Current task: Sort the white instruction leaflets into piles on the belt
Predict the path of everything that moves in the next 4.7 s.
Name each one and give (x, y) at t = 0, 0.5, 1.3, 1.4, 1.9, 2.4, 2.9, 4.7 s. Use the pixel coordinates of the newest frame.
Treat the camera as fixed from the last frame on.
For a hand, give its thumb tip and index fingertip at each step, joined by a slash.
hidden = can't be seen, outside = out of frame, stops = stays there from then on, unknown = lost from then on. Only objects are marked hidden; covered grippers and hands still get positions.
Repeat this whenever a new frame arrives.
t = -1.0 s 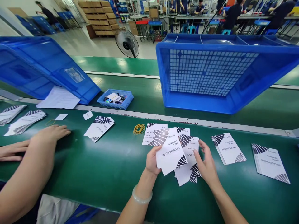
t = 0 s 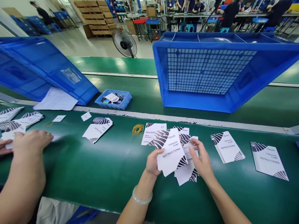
stack of white instruction leaflets: (169, 151) (173, 154) (164, 149) (168, 150) (163, 144) (177, 155) (164, 142) (179, 201)
white instruction leaflet: (171, 151) (184, 157) hidden hidden hidden hidden hidden hidden
white instruction leaflet: hidden hidden (186, 162) (183, 167) (183, 167) hidden hidden hidden
white instruction leaflet: hidden hidden (167, 149) (175, 151) (193, 153) hidden hidden hidden
white instruction leaflet: hidden hidden hidden hidden (164, 144) (181, 154) (185, 161) hidden
left hand: (164, 149)/(174, 143) (174, 152)/(178, 149) (156, 143)/(159, 138) (162, 145)/(165, 141) (159, 142)/(162, 134) (175, 149)/(181, 147) (161, 140)/(164, 135) outside/(171, 213)
right hand: (190, 148)/(192, 139) (191, 147)/(191, 149) (196, 146)/(196, 141) (190, 147)/(189, 145) (201, 147)/(201, 140) (190, 145)/(189, 148) (196, 147)/(198, 141) (176, 170)/(174, 154)

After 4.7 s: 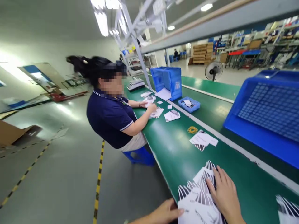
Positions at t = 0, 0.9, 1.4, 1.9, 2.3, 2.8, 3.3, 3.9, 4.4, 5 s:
stack of white instruction leaflets: (199, 204) outside outside outside outside (217, 212) (211, 197) (223, 170) (224, 165) (224, 165)
stack of white instruction leaflets: (289, 212) (289, 212) (289, 212) (289, 212) (289, 212) (289, 212) (289, 212) (289, 212) outside outside
left hand: (183, 214)/(188, 203) outside outside outside outside (207, 217)/(210, 214) (209, 195)/(206, 182) (224, 169)/(222, 164) (216, 170)/(208, 156) outside
right hand: (207, 182)/(212, 170) (204, 201)/(198, 191) (203, 205)/(205, 197) (204, 200)/(211, 202) (199, 202)/(202, 204) outside/(247, 210) (244, 208)/(234, 200) outside unknown

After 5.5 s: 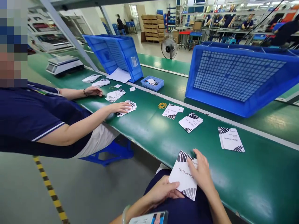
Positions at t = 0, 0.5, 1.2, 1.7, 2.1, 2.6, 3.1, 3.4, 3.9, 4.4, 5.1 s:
stack of white instruction leaflets: (184, 175) (194, 170) (181, 153) (185, 152) (191, 158) (173, 143) (189, 160) (179, 151) (188, 161) (178, 151) (179, 152)
white instruction leaflet: hidden hidden hidden hidden (197, 151) (209, 152) (202, 152) (197, 152) hidden hidden hidden
white instruction leaflet: hidden hidden hidden hidden hidden (180, 135) (200, 154) (213, 158) (209, 147) hidden hidden
white instruction leaflet: hidden hidden hidden hidden hidden hidden hidden (183, 143) (194, 153) (206, 155) hidden
white instruction leaflet: hidden hidden hidden hidden hidden hidden hidden hidden hidden (182, 144) (212, 158)
left hand: (181, 183)/(186, 187) (183, 160)/(203, 165) (183, 144)/(196, 142) (187, 139)/(201, 140) (190, 147)/(200, 148) (175, 132)/(186, 131) (190, 153)/(197, 153) (177, 140)/(187, 140) (191, 153)/(195, 153) (178, 140)/(187, 141) (180, 140)/(189, 141)
right hand: (190, 159)/(193, 150) (205, 156)/(204, 150) (200, 126)/(197, 122) (232, 127)/(229, 125) (206, 140)/(206, 141) (218, 144)/(219, 143) (206, 147)/(206, 151) (219, 150)/(216, 149) (203, 148)/(204, 153) (214, 150)/(218, 146) (218, 150)/(217, 150)

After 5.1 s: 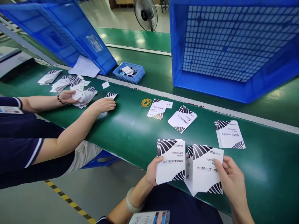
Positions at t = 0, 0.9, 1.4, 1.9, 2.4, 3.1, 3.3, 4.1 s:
stack of white instruction leaflets: (171, 161) (169, 160) (179, 169) (172, 165) (179, 169) (177, 166) (180, 168) (181, 173)
white instruction leaflet: (171, 161) (210, 176) (202, 169) hidden hidden hidden hidden hidden
white instruction leaflet: hidden (169, 160) (181, 169) (207, 177) (204, 164) hidden hidden hidden
white instruction leaflet: hidden hidden hidden (173, 165) (182, 170) (203, 168) (203, 168) hidden
left hand: (165, 157)/(179, 153) (164, 156)/(178, 152) (177, 170)/(186, 166) (167, 160)/(180, 158) (177, 171)/(183, 167) (174, 165)/(181, 162) (178, 169)/(185, 166) (179, 172)/(183, 167)
right hand: (214, 161)/(213, 156) (217, 165)/(215, 163) (200, 164)/(200, 159) (216, 163)/(214, 160) (192, 160)/(193, 166) (195, 161)/(195, 159) (195, 161)/(194, 162) (192, 163)/(193, 162)

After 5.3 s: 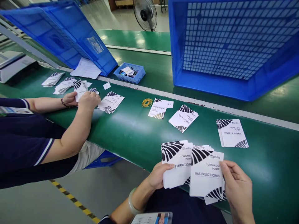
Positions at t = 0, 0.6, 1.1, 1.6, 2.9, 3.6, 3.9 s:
stack of white instruction leaflets: (177, 164) (178, 164) (179, 164) (181, 169) (180, 169) (176, 167) (184, 174)
white instruction leaflet: (179, 164) (192, 174) (213, 175) (208, 170) hidden hidden hidden
white instruction leaflet: hidden hidden (181, 165) (188, 171) (206, 171) hidden hidden
white instruction leaflet: hidden hidden hidden hidden (181, 169) (208, 168) (212, 169)
right hand: (220, 164)/(218, 162) (200, 160)/(203, 169) (225, 166)/(220, 161) (199, 163)/(197, 164) (205, 162)/(208, 150) (217, 161)/(222, 152) (191, 166)/(194, 154)

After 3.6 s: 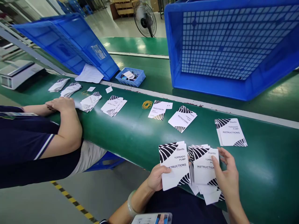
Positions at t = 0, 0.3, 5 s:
stack of white instruction leaflets: (174, 165) (183, 172) hidden
left hand: (172, 172)/(182, 161) (179, 181)/(187, 169) (158, 111)/(154, 103)
right hand: (215, 159)/(220, 150) (190, 164)/(193, 153) unknown

